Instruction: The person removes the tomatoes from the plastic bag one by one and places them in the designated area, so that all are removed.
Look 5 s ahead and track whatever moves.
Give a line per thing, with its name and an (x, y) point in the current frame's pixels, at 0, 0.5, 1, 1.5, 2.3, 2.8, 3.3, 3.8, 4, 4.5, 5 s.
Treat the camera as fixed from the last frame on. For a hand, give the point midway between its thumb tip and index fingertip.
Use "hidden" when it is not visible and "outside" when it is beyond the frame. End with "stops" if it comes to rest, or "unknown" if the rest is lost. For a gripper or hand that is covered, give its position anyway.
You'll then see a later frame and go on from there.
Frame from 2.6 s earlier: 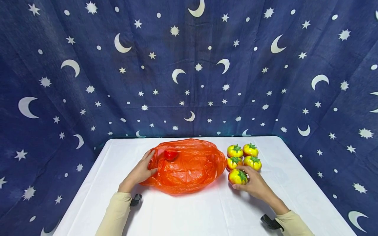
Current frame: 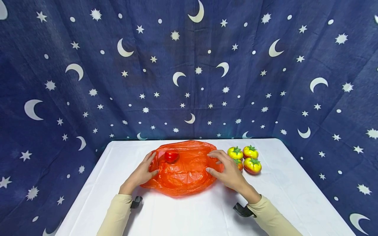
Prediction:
right hand: (209, 164) (190, 167) (182, 166) (179, 160) (176, 155) (174, 156) stops

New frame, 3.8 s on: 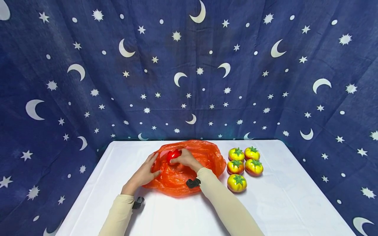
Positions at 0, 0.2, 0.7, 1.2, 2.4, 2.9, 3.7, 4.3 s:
yellow-red tomato: (174, 157) (176, 157) (177, 157) (176, 157) (176, 155) (178, 156) (183, 153) (192, 151)
right hand: (175, 157) (176, 158) (177, 158) (175, 158) (173, 155) (174, 155) (179, 152) (188, 151)

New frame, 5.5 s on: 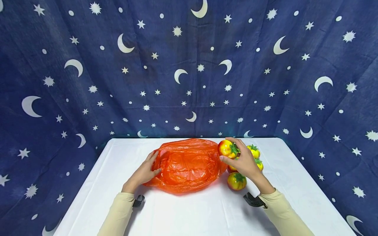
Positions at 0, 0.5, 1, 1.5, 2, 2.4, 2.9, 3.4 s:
yellow-red tomato: (228, 149) (241, 153) (253, 161) (258, 173) (259, 177) (257, 178) (256, 180) hidden
right hand: (224, 148) (239, 151) (250, 159) (256, 170) (257, 176) (255, 178) (255, 180) unknown

